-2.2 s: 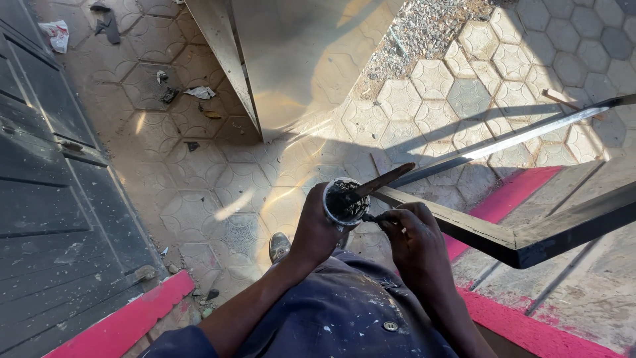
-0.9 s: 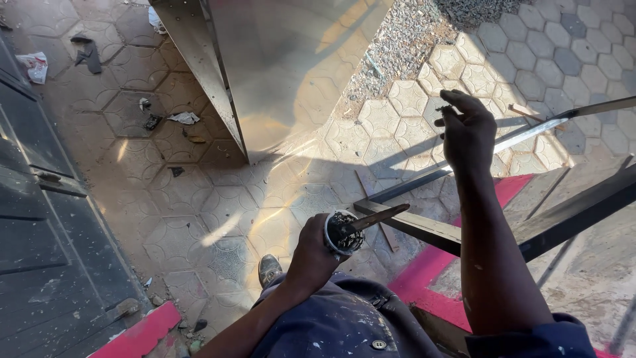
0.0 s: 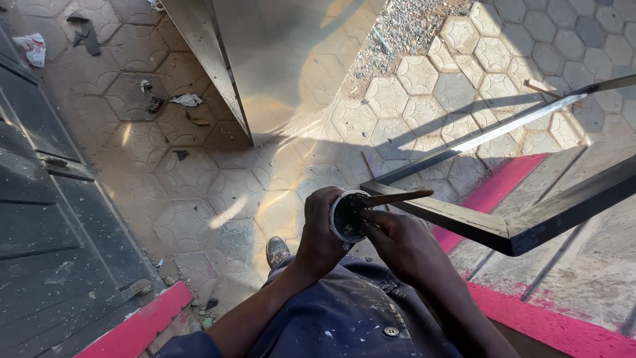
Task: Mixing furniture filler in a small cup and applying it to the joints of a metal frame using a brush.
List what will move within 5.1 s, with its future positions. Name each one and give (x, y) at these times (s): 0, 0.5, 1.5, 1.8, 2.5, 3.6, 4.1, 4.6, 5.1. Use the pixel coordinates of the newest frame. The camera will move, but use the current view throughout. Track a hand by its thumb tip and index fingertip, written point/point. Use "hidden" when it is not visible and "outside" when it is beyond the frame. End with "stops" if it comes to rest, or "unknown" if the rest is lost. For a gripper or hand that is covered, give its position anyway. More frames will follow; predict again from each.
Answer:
small plastic cup of black filler: (350, 216) (340, 230) (349, 229) (344, 224) (316, 202) (347, 202) (362, 198) stops
wooden mixing stick: (396, 198) (386, 213) (407, 214) (392, 207) (327, 179) (353, 189) (369, 186) stops
small flat filler scraper: hidden hidden hidden hidden (342, 202) (363, 174) (370, 178) (376, 182) (372, 175)
left hand: (366, 228)/(341, 196) (351, 233)/(338, 205) (355, 243)/(343, 203) (350, 239)/(338, 201) (330, 205)/(304, 194) (354, 199)/(342, 200) (370, 196)/(356, 197) (374, 199)/(358, 197) (375, 198)/(358, 197)
right hand: (365, 226)/(356, 217) (349, 249)/(340, 242) (354, 232)/(357, 235) (338, 234)/(345, 230) (341, 199)/(347, 202) (364, 173)/(363, 175) (369, 181)/(363, 183) (381, 180)/(373, 183) (370, 175)/(375, 175)

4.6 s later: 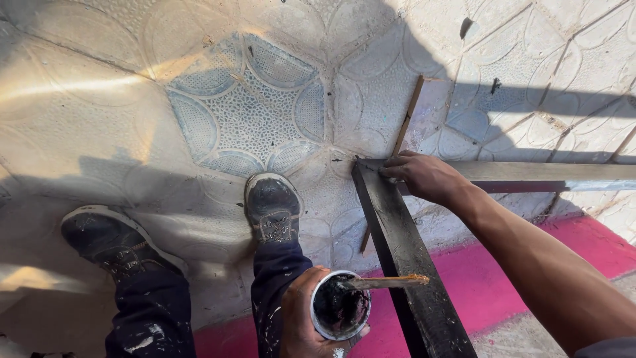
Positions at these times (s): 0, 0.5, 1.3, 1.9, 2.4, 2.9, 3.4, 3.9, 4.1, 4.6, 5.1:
small plastic cup of black filler: (340, 305) (344, 305) (308, 317) (275, 292) (260, 287) (261, 291) (249, 288) (250, 286) (251, 286) (244, 289) (237, 290)
wooden mixing stick: (386, 282) (389, 282) (352, 288) (308, 253) (287, 242) (286, 250) (266, 244) (267, 243) (269, 242) (260, 244) (252, 244)
small flat filler scraper: (388, 174) (392, 163) (378, 140) (361, 157) (336, 162) (342, 162) (353, 154) (336, 159) (337, 159) (352, 173) (334, 160)
left hand: (369, 330)/(325, 274) (373, 330)/(328, 274) (340, 343)/(291, 285) (305, 309)/(257, 267) (293, 302)/(239, 263) (293, 309)/(239, 267) (279, 303)/(232, 265) (282, 301)/(230, 265) (282, 302)/(230, 266) (274, 302)/(225, 266) (267, 302)/(218, 266)
right hand: (402, 181)/(380, 172) (388, 162)/(399, 169) (371, 146)/(375, 149) (360, 157)/(362, 157) (351, 174)/(351, 170) (359, 184)/(363, 181) (353, 165)/(357, 160) (357, 168)/(343, 171) (353, 175)/(347, 165) (345, 178)/(353, 172) (346, 168)/(345, 170)

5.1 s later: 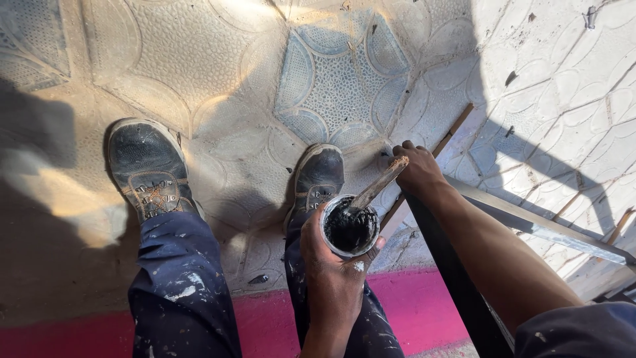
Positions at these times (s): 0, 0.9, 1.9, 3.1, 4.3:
small plastic cup of black filler: (350, 226) (374, 209) (361, 209) (343, 205) (347, 212)
wooden mixing stick: (379, 184) (408, 162) (391, 159) (370, 156) (373, 171)
small flat filler scraper: (386, 153) hidden hidden (403, 150) hidden
left hand: (381, 240)/(332, 201) (413, 228)/(350, 187) (398, 223)/(339, 186) (377, 216)/(321, 181) (378, 226)/(332, 190)
right hand: (397, 162)/(391, 165) (395, 206)/(399, 212) (440, 185)/(411, 181) (417, 152)/(410, 149) (405, 158)/(396, 153)

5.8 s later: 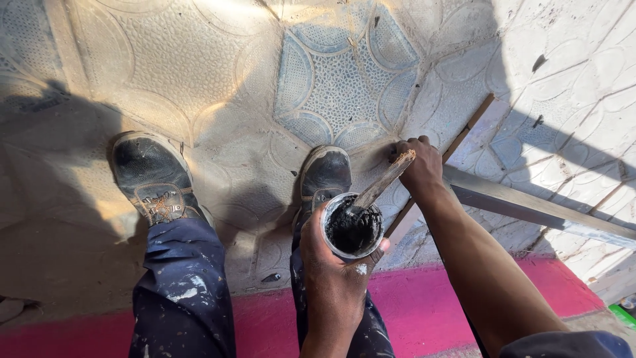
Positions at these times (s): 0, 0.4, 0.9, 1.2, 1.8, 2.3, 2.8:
small plastic cup of black filler: (353, 226) (351, 226) (339, 239) (344, 242) (345, 238) (340, 232) (323, 226)
wooden mixing stick: (383, 181) (381, 181) (378, 210) (387, 219) (387, 210) (377, 203) (359, 194)
small flat filler scraper: hidden hidden (356, 247) (352, 250) (374, 222) (395, 179) (368, 184)
left hand: (387, 243)/(332, 201) (382, 244)/(332, 202) (357, 252)/(326, 214) (351, 252)/(333, 218) (364, 261)/(336, 214) (359, 259)/(329, 208) (344, 249)/(312, 205)
right hand: (393, 159)/(395, 155) (380, 159)/(385, 171) (365, 248)/(363, 242) (351, 257)/(351, 248) (385, 204)/(388, 204) (388, 173)/(387, 176) (374, 179)/(378, 182)

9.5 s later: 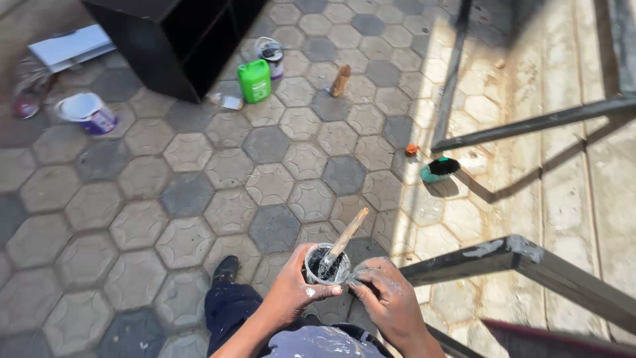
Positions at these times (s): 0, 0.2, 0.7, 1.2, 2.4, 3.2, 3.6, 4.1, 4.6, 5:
small plastic cup of black filler: (327, 266) (307, 239) (230, 218) (212, 222) (220, 205) (247, 186) (303, 146) (359, 110) (385, 59) (388, 42)
wooden mixing stick: (345, 238) (339, 223) (267, 213) (252, 224) (261, 201) (284, 178) (332, 134) (380, 96) (405, 50) (402, 35)
small flat filler scraper: (352, 279) (332, 243) (229, 225) hidden hidden (263, 189) (331, 157) (382, 135) (399, 103) (402, 72)
left hand: (343, 289)/(328, 252) (308, 267)/(315, 229) (215, 241)/(245, 217) (188, 245)/(229, 220) (219, 214)/(233, 208) (233, 205)/(258, 183) (299, 161)/(310, 140) (364, 122)/(361, 103) (387, 62)/(389, 58) (383, 33)/(388, 38)
right hand: (354, 282)/(356, 280) (327, 245)/(340, 235) (231, 222)/(230, 255) (201, 220)/(209, 225) (201, 221)/(228, 206) (258, 198)/(268, 195) (331, 158)/(334, 163) (379, 134)/(380, 141) (391, 99)/(393, 107) (395, 71)/(400, 74)

